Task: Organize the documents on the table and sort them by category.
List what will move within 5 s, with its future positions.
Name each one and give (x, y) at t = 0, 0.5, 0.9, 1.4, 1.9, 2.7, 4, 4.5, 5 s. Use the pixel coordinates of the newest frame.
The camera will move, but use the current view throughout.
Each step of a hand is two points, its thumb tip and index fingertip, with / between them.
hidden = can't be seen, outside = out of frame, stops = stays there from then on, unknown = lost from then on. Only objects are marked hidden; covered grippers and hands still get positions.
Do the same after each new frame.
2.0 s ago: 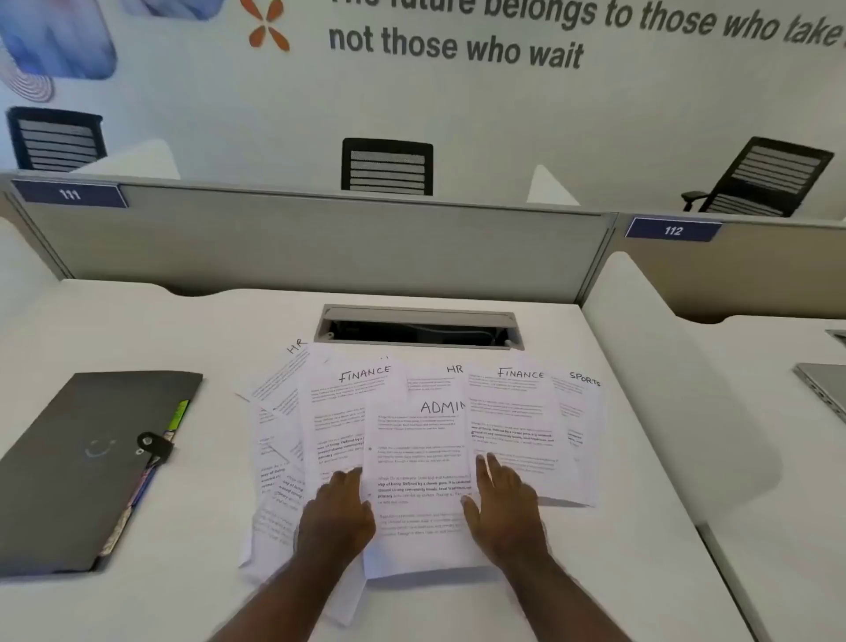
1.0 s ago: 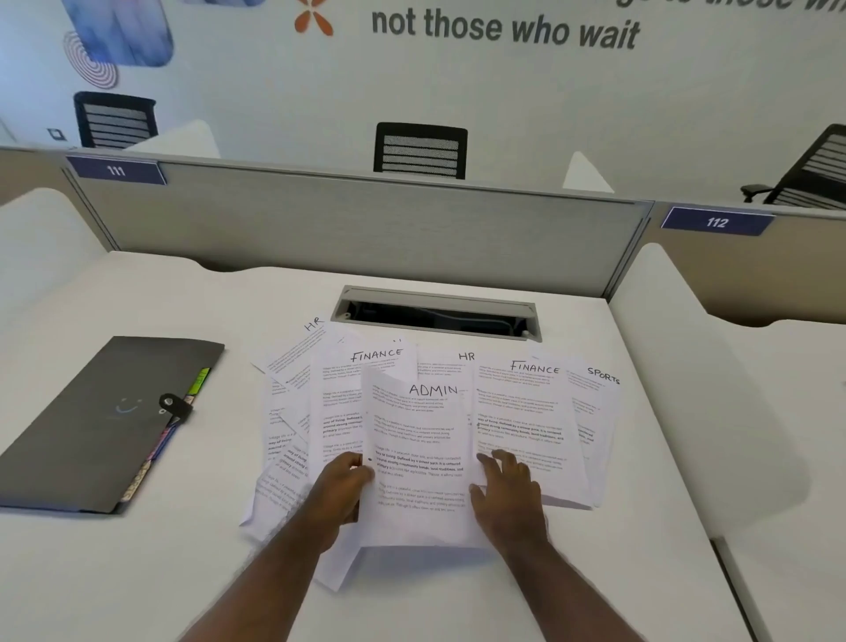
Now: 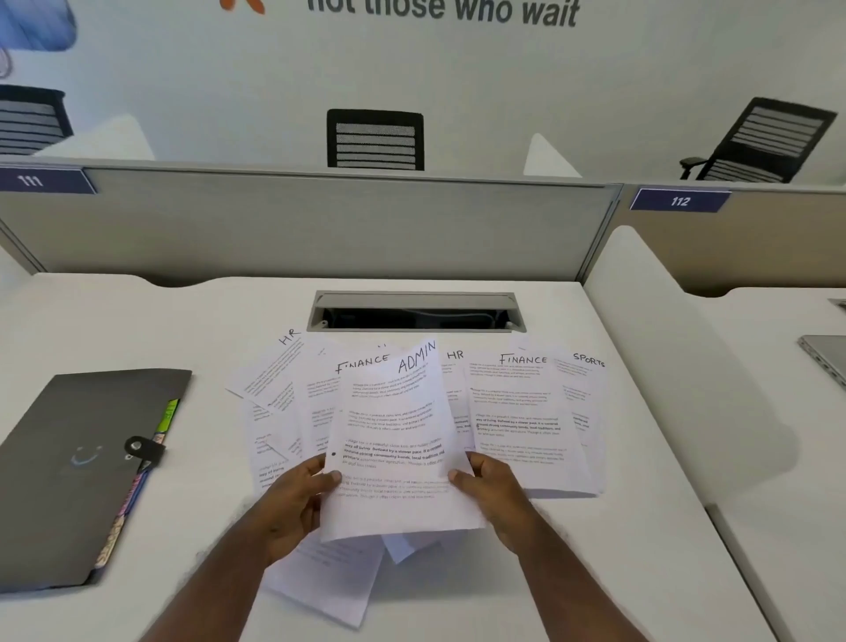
paper sheet labeled ADMIN: (397, 443) (397, 459) (377, 445) (391, 439) (461, 434) (504, 435) (330, 473) (290, 487) (284, 479)
paper sheet labeled FINANCE: (526, 418) (526, 418) (538, 420) (567, 427) stops
paper sheet labeled FINANCE: (325, 410) (325, 410) (325, 410) (325, 410) (325, 410) (342, 410) (199, 457) (199, 457) hidden
paper sheet labeled HR: hidden hidden hidden hidden hidden hidden (391, 409) (368, 413) (526, 388)
left hand: (341, 476)/(350, 455) (341, 507)/(349, 483) (325, 491)/(334, 469) (338, 486)/(348, 463) (315, 471)/(306, 464) (306, 463)/(308, 458) (270, 504)/(281, 490) (227, 519)/(237, 503) (223, 516)/(233, 500)
right hand: (448, 473)/(442, 462) (469, 456)/(466, 441) (504, 477)/(525, 454) (500, 455)/(509, 435) (511, 465)/(507, 452) (544, 470)/(541, 456) (421, 455)/(428, 440) (417, 447)/(421, 439) (584, 450)/(587, 444)

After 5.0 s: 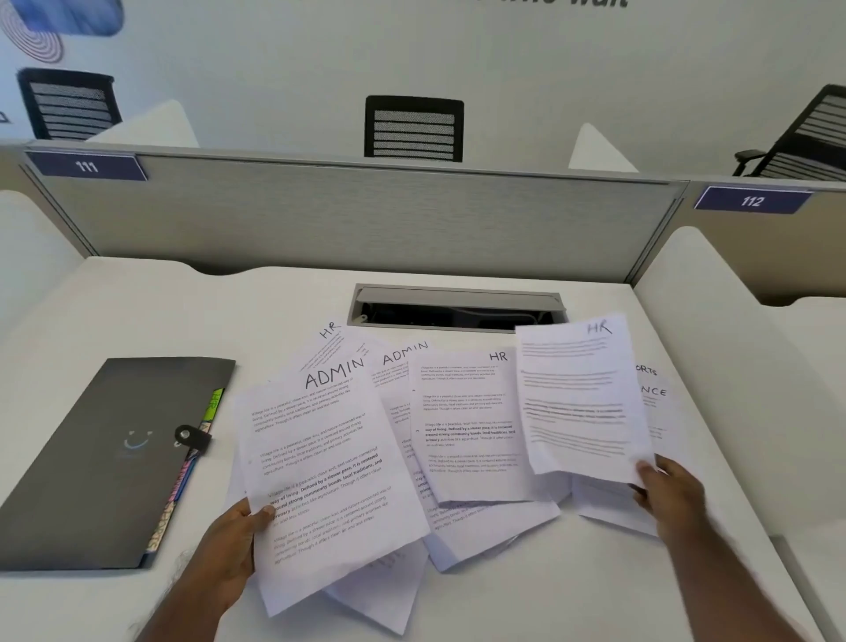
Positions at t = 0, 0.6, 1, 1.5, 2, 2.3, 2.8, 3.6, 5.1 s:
paper sheet labeled ADMIN: (326, 477) (313, 468) (282, 467) (295, 473) (295, 475) (294, 478) (306, 476) (312, 474) (351, 489)
paper sheet labeled HR: (582, 400) (563, 352) stops
paper sheet labeled HR: (469, 425) (469, 425) (472, 425) (472, 423) (471, 431) (468, 420) (555, 327) (601, 442) (593, 431)
paper sheet labeled ADMIN: (395, 397) (395, 397) (395, 397) (395, 397) (395, 397) (395, 397) (395, 397) (395, 397) (377, 313)
left hand: (267, 511)/(275, 494) (260, 504)/(265, 488) (232, 509)/(240, 490) (241, 517)/(248, 496) (241, 517)/(247, 497) (237, 518)/(244, 500) (251, 514)/(256, 497) (256, 514)/(265, 494) (288, 515)/(298, 504)
right hand: (639, 468)/(640, 461) (473, 504)/(478, 497) (451, 564)/(449, 529) (476, 494)/(476, 490) (462, 518)/(469, 473) (494, 493)/(473, 458) (605, 393)/(601, 384) (604, 530)/(576, 487) (456, 368)/(470, 383)

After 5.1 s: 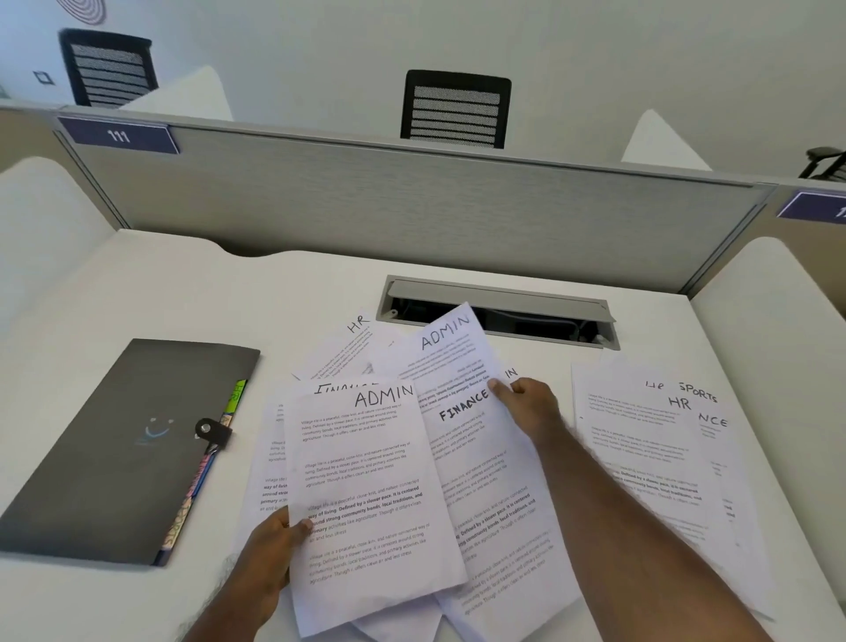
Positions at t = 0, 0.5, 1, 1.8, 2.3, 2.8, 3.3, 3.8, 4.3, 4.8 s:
paper sheet labeled ADMIN: (449, 371) (486, 350) (435, 421) (408, 520) (385, 513) (386, 517) (386, 518) (386, 520) (387, 531) (390, 539)
paper sheet labeled ADMIN: (538, 440) (538, 440) (538, 440) (538, 440) (522, 430) (519, 425) (522, 426) (529, 427) (577, 384) (538, 390)
left hand: (306, 524)/(317, 512) (307, 522)/(319, 510) (318, 516)/(331, 502) (359, 505)/(363, 480) (338, 520)/(343, 491) (333, 527)/(338, 500) (333, 527)/(339, 500) (335, 528)/(341, 501) (341, 528)/(348, 502) (351, 529)/(357, 504)
right hand: (495, 381)/(509, 399) (561, 320)/(557, 323) (534, 353)/(532, 349) (471, 453)/(468, 447) (542, 455)/(563, 432) (536, 451)/(554, 417) (536, 449)/(559, 413) (550, 434)/(561, 434) (638, 371)/(640, 377) (590, 394)/(591, 403)

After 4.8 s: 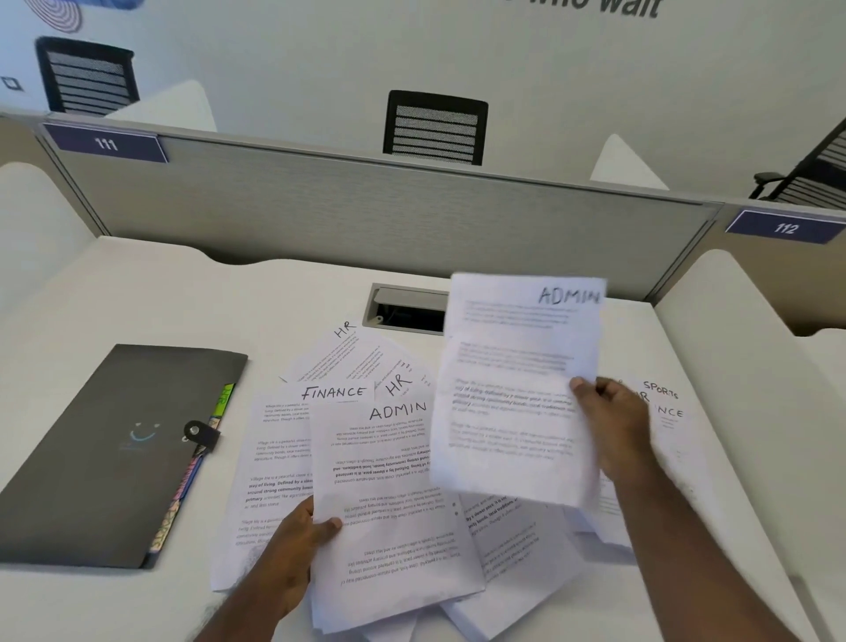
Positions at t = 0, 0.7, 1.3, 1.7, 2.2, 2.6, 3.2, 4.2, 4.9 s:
paper sheet labeled ADMIN: (518, 387) (407, 513) (399, 509) (402, 514) (403, 512) (403, 514) (378, 595) hidden hidden
paper sheet labeled ADMIN: (500, 407) (500, 407) (500, 407) (511, 406) (529, 389) (578, 334) (448, 491) (417, 441) (449, 469)
left hand: (341, 524)/(347, 500) (351, 529)/(357, 503) (342, 530)/(350, 504) (341, 535)/(349, 509) (344, 534)/(353, 508) (346, 535)/(356, 509) (347, 506)/(367, 502) (378, 492)/(379, 453) (327, 421)/(341, 418)
right hand: (565, 389)/(566, 397) (466, 460)/(456, 459) (521, 446)/(535, 427) (527, 451)/(538, 418) (559, 393)/(565, 395) (628, 336)/(633, 340) (476, 465)/(479, 465) (478, 476)/(470, 472) (518, 476)/(515, 449)

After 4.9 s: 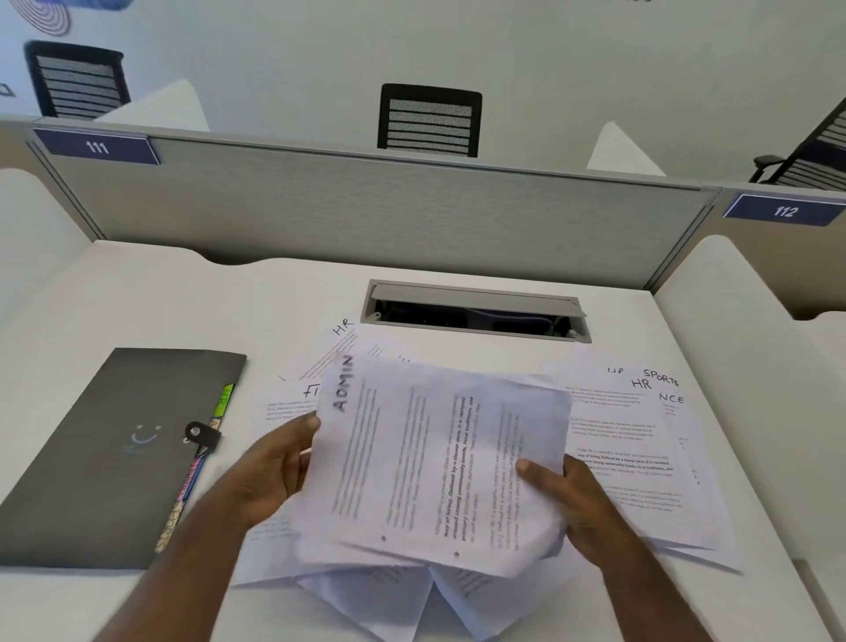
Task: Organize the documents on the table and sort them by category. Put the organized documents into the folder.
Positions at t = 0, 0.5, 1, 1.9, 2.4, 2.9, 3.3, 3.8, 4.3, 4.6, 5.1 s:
paper sheet labeled ADMIN: (436, 463) (455, 435) (459, 443) (449, 414) (399, 427) (350, 436) (317, 448) (311, 446) (290, 434) (252, 452) (221, 414)
gray expanding folder with smiley: (135, 449) (135, 449) (135, 449) (135, 449) (135, 449) (135, 449) (135, 449) (108, 449) (98, 440) (100, 443) (107, 443)
left hand: (325, 418)/(340, 415) (377, 423)/(374, 404) (379, 436)/(382, 422) (372, 366)/(370, 373) (357, 345)/(349, 344) (195, 342)/(199, 332) (184, 470)/(166, 440) (176, 456)/(184, 429) (160, 439)/(123, 390) (114, 439)/(133, 378) (123, 430)/(154, 383)
right hand: (518, 468)/(514, 441) (520, 449)/(528, 439) (522, 463)/(533, 434) (539, 424)/(538, 402) (476, 440)/(463, 423) (398, 486)/(391, 465) (361, 498)/(357, 475) (353, 497)/(351, 474) (332, 487)/(327, 468) (306, 493)/(300, 478) (264, 451)/(271, 426)

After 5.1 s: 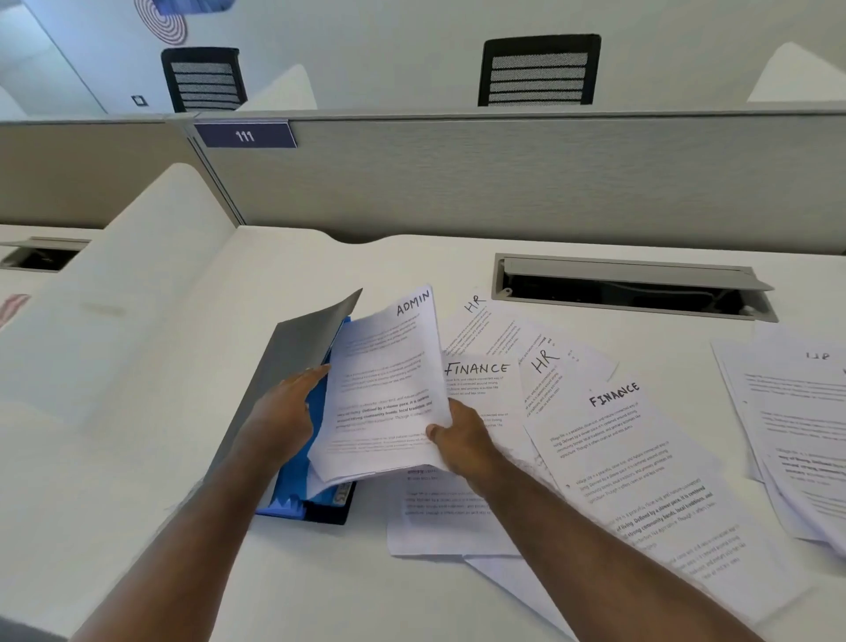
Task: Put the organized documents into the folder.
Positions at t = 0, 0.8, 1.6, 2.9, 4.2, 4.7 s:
paper sheet labeled HR: (808, 445) (808, 445) (808, 445) (808, 445) (808, 445) (843, 465)
paper sheet with bold FINANCE label: (654, 500) (654, 500) (654, 500) (659, 495) (604, 445) (582, 437)
paper sheet labeled ADMIN: (381, 390) (330, 469) hidden hidden hidden hidden
gray expanding folder with smiley: (291, 413) (312, 419) (297, 413) stops
left hand: (302, 402)/(322, 359) (340, 413)/(342, 365) (346, 412)/(331, 383) (416, 461)/(393, 443) (556, 451)/(556, 430) (543, 450)/(544, 421)
right hand: (428, 429)/(428, 404) (341, 435)/(339, 435) (455, 447)/(445, 435) (738, 499)/(733, 492) (680, 475)/(690, 444) (799, 531)/(812, 485)

